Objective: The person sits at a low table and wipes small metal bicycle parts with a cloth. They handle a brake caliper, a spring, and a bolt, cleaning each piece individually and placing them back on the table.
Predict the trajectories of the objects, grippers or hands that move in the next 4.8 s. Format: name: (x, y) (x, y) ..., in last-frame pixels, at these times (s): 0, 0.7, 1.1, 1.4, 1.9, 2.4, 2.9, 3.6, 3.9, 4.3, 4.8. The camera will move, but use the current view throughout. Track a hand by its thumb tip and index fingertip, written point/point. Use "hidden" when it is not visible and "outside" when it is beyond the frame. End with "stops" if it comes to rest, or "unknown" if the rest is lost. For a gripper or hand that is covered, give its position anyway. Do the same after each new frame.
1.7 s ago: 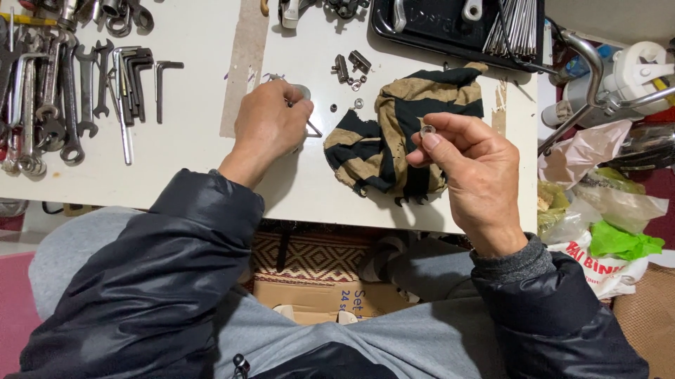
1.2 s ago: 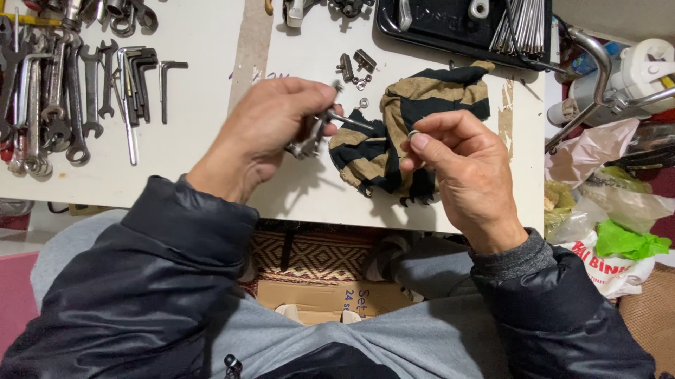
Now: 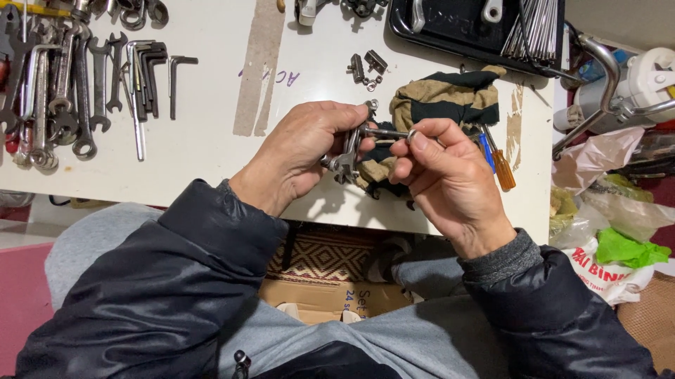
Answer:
silver bicycle brake caliper: (350, 149) (355, 147) (356, 147) (360, 148) (354, 153) (321, 118) (310, 117) (299, 98) (295, 96) (290, 105) (283, 117)
black and tan striped cloth: (432, 114) (432, 114) (432, 114) (432, 114) (432, 114) (432, 114) (432, 114) (432, 114) (432, 114) (432, 114) (411, 135)
small metal washer: (411, 135) (398, 132) (394, 130) (382, 136) hidden hidden hidden hidden hidden hidden hidden
small metal washer: (373, 103) (373, 103) (373, 103) (373, 103) (373, 103) (373, 103) (380, 115) (390, 133) (380, 141) (380, 140) (394, 126)
left hand: (366, 111)/(371, 117) (372, 109)/(372, 110) (370, 107)/(365, 108) (376, 117)/(367, 109) (378, 130)/(365, 117) (338, 90)/(324, 84) (324, 87)/(317, 89) (307, 120)/(297, 105) (299, 117)/(290, 111) (322, 108)/(294, 104) (348, 157)/(340, 130)
right hand: (414, 140)/(418, 131) (399, 140)/(405, 120) (389, 138)/(399, 117) (379, 145)/(387, 126) (365, 144)/(372, 126) (390, 106)/(389, 102) (381, 108)/(380, 100) (391, 138)/(391, 126) (390, 150)/(381, 145) (385, 145)/(381, 132) (396, 132)/(397, 123)

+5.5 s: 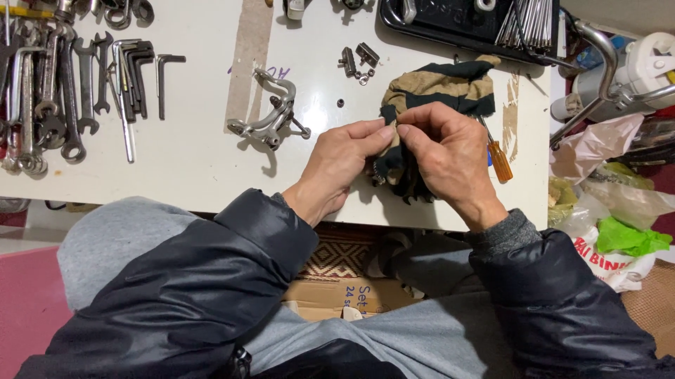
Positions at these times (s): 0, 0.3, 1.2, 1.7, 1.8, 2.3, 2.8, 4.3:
black and tan striped cloth: (424, 114) (424, 112) (416, 115) (417, 121) (417, 120) (416, 123) stops
left hand: (394, 129)/(394, 126) (389, 127)/(388, 134) (392, 130)/(393, 132) (395, 130)/(396, 134) (394, 135)/(398, 131) (381, 141)/(394, 125) (395, 136)/(394, 131) (399, 148)/(398, 151)
right hand: (402, 128)/(399, 122) (401, 139)/(393, 114) (402, 135)/(401, 121) (412, 126)/(415, 116) (414, 126)/(418, 116) (409, 132)/(413, 120) (418, 124)/(418, 114) (426, 120)/(425, 106)

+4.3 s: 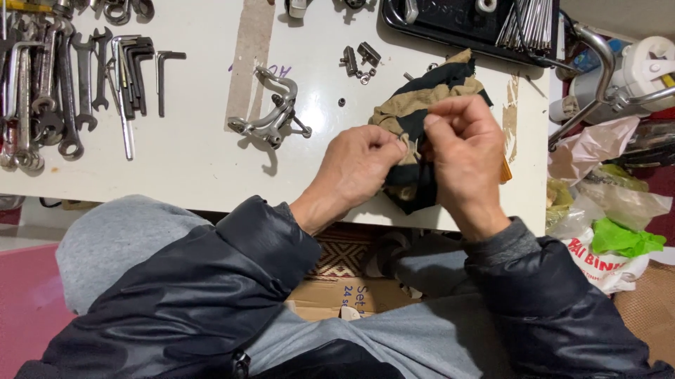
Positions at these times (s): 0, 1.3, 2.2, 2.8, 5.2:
black and tan striped cloth: (420, 126) (423, 117) (422, 121) (425, 120) (408, 149)
small metal washer: hidden (402, 143) (408, 148) (417, 145) hidden
left hand: (405, 148)/(403, 151) (398, 147)/(394, 150) (405, 151)/(394, 150) (412, 148)/(406, 142) (149, 307)/(143, 292)
right hand: (433, 120)/(431, 106) (403, 147)/(399, 135) (408, 149)/(405, 139) (417, 149)/(414, 136) unknown

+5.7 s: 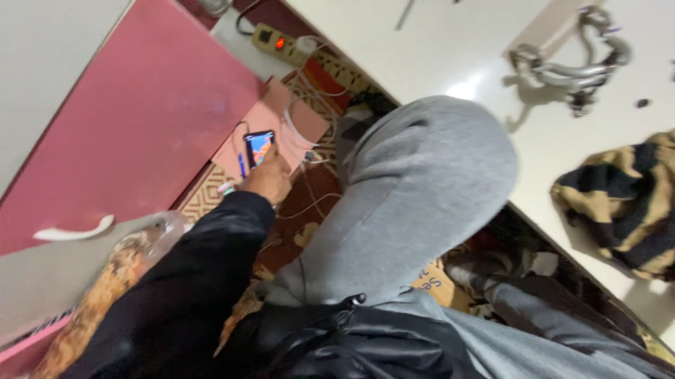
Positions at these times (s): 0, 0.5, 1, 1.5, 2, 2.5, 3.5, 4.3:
silver bicycle brake caliper: (578, 67) (578, 67) (578, 67) (578, 67) (583, 50) outside outside outside
left hand: (287, 174)/(277, 143) (631, 30)/(603, 46) outside (623, 106)/(635, 114) (604, 103)/(598, 115) outside outside outside

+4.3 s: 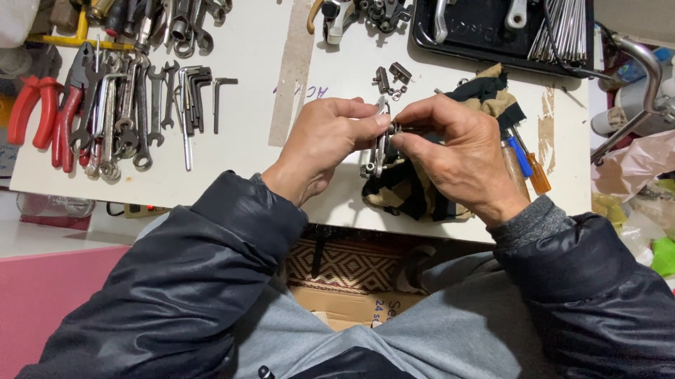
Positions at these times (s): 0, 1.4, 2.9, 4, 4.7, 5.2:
silver bicycle brake caliper: (380, 139) (330, 122) (358, 118) (370, 116) (367, 130) (367, 131)
small dark nut: hidden (374, 117) (414, 97) (428, 99) hidden hidden
left hand: (389, 120)/(381, 117) (343, 95)/(342, 107) (379, 84)/(368, 92) (389, 88)/(380, 91) (386, 95)/(378, 99) (385, 95)/(377, 106)
right hand: (394, 135)/(398, 123) (376, 123)/(372, 113) (413, 100)/(415, 85) (419, 76)/(419, 131) (409, 94)/(405, 129) (409, 100)/(402, 120)

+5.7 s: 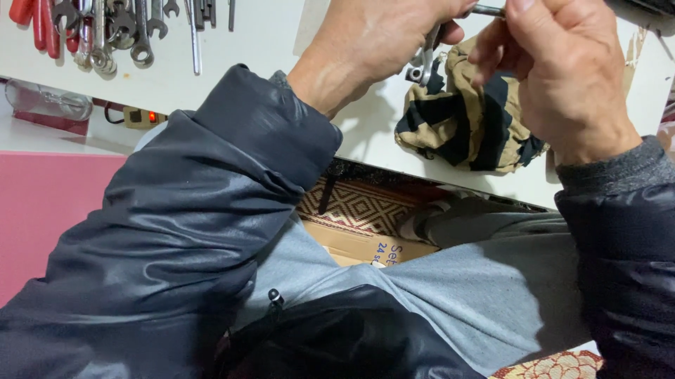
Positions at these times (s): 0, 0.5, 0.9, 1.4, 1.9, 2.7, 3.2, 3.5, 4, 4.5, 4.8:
silver bicycle brake caliper: (428, 48) (422, 31) (429, 19) (433, 37) (444, 58) (443, 33) (450, 37) (447, 35) (461, 24) (455, 34) (474, 56)
black and tan striped cloth: (469, 114) (469, 114) (503, 72) (517, 70) (511, 79) (508, 94) (516, 105) (516, 105) (516, 105) (527, 91) (592, 71)
small dark nut: hidden outside (504, 0) (512, 23) (514, 22) (517, 20) hidden hidden hidden (544, 1) (568, 34)
left hand: outside/(452, 8) outside outside/(439, 17) (472, 19)/(455, 35) (493, 27)/(487, 55) (480, 10)/(444, 28) (494, 17)/(475, 23) (492, 14)/(466, 3) (503, 13)/outside outside/(498, 23) (531, 9)/(515, 50)
right hand: outside/(484, 20) (481, 29)/(479, 50) (443, 114)/(443, 108) (597, 15)/(602, 11) (514, 65)/(524, 42) (551, 47)/(542, 22) (511, 39)/(496, 78) (538, 23)/(518, 21) outside/(524, 57) (517, 101)/(514, 95) outside

